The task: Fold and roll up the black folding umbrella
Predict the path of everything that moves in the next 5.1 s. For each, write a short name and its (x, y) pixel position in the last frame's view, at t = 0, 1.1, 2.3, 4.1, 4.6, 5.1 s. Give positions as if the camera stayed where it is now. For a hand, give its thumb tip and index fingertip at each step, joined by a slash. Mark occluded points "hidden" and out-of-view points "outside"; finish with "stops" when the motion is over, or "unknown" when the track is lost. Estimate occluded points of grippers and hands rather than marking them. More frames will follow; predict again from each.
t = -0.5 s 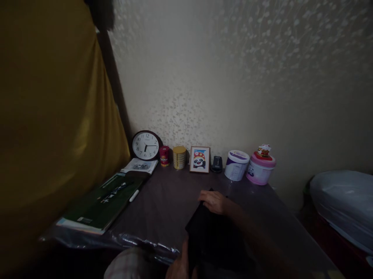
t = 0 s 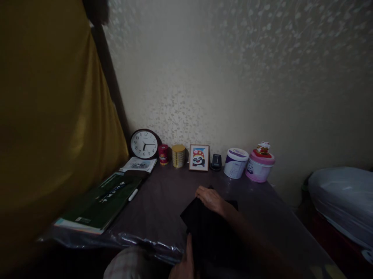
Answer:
black folding umbrella: (211, 232) (212, 231) (211, 231) (207, 223) (205, 222) (204, 221)
left hand: (198, 266)/(188, 235) (196, 267)/(202, 239) (199, 271)/(196, 237) (202, 250)/(190, 225) (201, 255)/(192, 232) (199, 261)/(186, 237)

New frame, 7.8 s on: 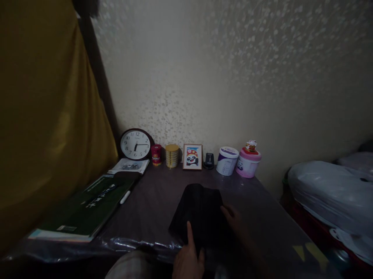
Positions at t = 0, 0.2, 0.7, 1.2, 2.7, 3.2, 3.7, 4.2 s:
black folding umbrella: (200, 219) (200, 219) (199, 219) (198, 219) (193, 216) stops
left hand: (200, 249)/(187, 224) (199, 249)/(187, 223) (198, 249)/(186, 224) (198, 249)/(185, 224) (195, 249)/(190, 219) (193, 247)/(186, 222) stops
right hand: (222, 206)/(220, 207) (220, 207)/(220, 208) (221, 205)/(219, 206) (203, 188)/(199, 188) (177, 194)/(180, 191) (181, 203)/(177, 203) (186, 194)/(183, 192) (180, 220)/(174, 222)

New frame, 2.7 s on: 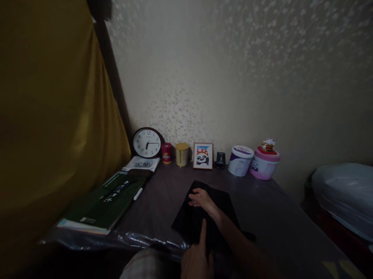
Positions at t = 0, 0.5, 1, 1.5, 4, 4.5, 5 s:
black folding umbrella: (205, 219) (204, 218) (204, 217) (205, 219) (213, 214) stops
left hand: (208, 253)/(202, 221) (206, 250)/(197, 224) (206, 250)/(196, 224) (206, 249)/(196, 227) (203, 239)/(193, 225) (203, 239)/(196, 229) (202, 243)/(189, 231)
right hand: (189, 195)/(191, 191) (193, 204)/(189, 204) (197, 194)/(194, 192) (192, 221)/(186, 222) (215, 234)/(214, 242) (223, 232)/(221, 243) unknown

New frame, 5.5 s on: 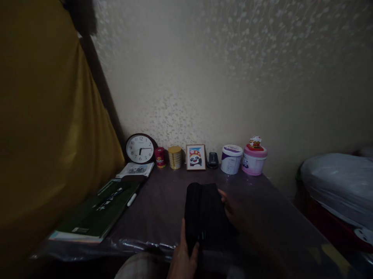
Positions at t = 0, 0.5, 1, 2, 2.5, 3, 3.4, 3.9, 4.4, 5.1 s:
left hand: (195, 241)/(182, 222) (194, 246)/(185, 222) (195, 251)/(187, 227) (194, 252)/(190, 227) (195, 251)/(190, 225) (195, 253)/(189, 227) (194, 250)/(189, 229) stops

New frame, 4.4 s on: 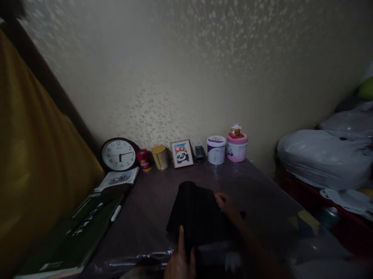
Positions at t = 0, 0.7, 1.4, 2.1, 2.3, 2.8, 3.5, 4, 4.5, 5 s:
black folding umbrella: (194, 217) (193, 216) (190, 217) (189, 216) stops
left hand: (189, 247)/(180, 227) (189, 248)/(180, 227) (184, 246)/(175, 233) (183, 247)/(183, 223) (183, 244)/(179, 224) (183, 244)/(175, 226) (183, 247)/(179, 233) (183, 245)/(174, 227) stops
right hand: (216, 195)/(212, 198) (205, 198)/(202, 195) (174, 199)/(177, 187) (168, 201)/(173, 189) (176, 201)/(172, 204) (179, 193)/(174, 189) (164, 233)/(165, 241) (214, 196)/(211, 197) (205, 195)/(205, 199) (189, 188)/(186, 188)

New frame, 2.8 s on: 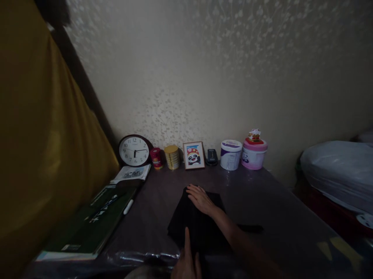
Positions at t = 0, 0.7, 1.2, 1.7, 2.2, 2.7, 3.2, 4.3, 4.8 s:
left hand: (192, 251)/(185, 230) (192, 254)/(188, 239) (193, 253)/(184, 232) (192, 252)/(183, 232) (192, 251)/(183, 232) (193, 254)/(183, 236) (194, 254)/(186, 232) (192, 251)/(184, 233) (192, 253)/(185, 236)
right hand: (190, 196)/(185, 192) (175, 236)/(175, 245) (228, 205)/(224, 205) (218, 203)/(217, 206) (202, 193)/(198, 192) (184, 195)/(184, 193) (181, 198)/(184, 192) (188, 192)/(185, 190) (177, 227)/(172, 236)

